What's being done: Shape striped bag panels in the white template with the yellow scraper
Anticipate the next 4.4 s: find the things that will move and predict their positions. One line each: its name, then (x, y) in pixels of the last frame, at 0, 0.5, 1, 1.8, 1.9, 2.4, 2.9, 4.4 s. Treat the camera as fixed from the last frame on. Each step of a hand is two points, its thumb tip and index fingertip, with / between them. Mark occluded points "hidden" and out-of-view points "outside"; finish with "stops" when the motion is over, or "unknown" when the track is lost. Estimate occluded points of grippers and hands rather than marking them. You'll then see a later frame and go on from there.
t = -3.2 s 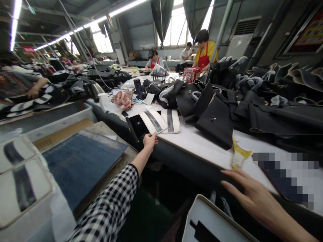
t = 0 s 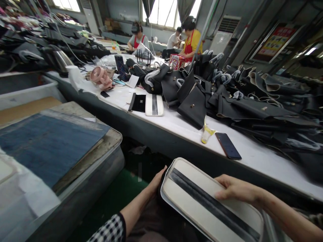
cream bag panel with dark stripe: (212, 203) (206, 199) (207, 198) (212, 204) (214, 204) (218, 207) (217, 206) (219, 203)
white template tray: (207, 212) (206, 202) (209, 202) (216, 201) (218, 202) (227, 204) (224, 204) (227, 196)
right hand: (217, 198)/(213, 197) (201, 192)/(196, 173) (181, 195)/(177, 175) (173, 193)/(174, 171) (174, 193)/(175, 171) (176, 189)/(176, 170) (175, 191)/(176, 170) (176, 189)/(180, 167)

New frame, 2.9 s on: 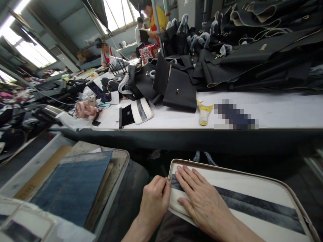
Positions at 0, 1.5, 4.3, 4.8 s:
cream bag panel with dark stripe: (235, 201) (238, 195) (235, 199) (228, 201)
white template tray: (235, 202) (238, 188) hidden (230, 203)
left hand: (170, 182)/(172, 188) (180, 173)/(171, 173) outside/(316, 234) outside/(305, 230)

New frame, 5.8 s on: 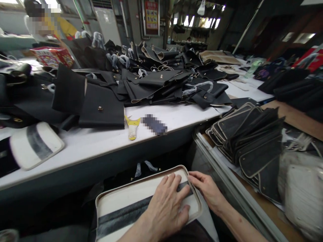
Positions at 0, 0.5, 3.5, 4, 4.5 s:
left hand: (190, 209)/(190, 190) (189, 207)/(194, 190) (191, 206)/(192, 197) (191, 206)/(192, 200) (192, 207)/(188, 192)
right hand: (188, 175)/(183, 173) (195, 186)/(195, 197) (194, 212)/(189, 227) (198, 215)/(199, 241) (199, 204)/(193, 192)

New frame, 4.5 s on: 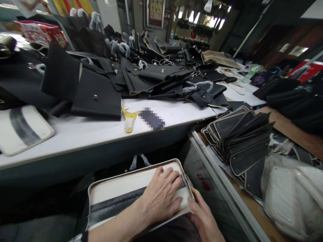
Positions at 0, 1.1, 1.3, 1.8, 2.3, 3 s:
left hand: (184, 199)/(182, 186) (185, 204)/(182, 187) (184, 205)/(182, 184) (181, 205)/(182, 184) (178, 207)/(180, 184) (180, 205)/(179, 172)
right hand: (192, 197)/(186, 186) (187, 179)/(185, 186) (186, 181)/(182, 186) (184, 191)/(179, 182) (180, 175)/(186, 179) unknown

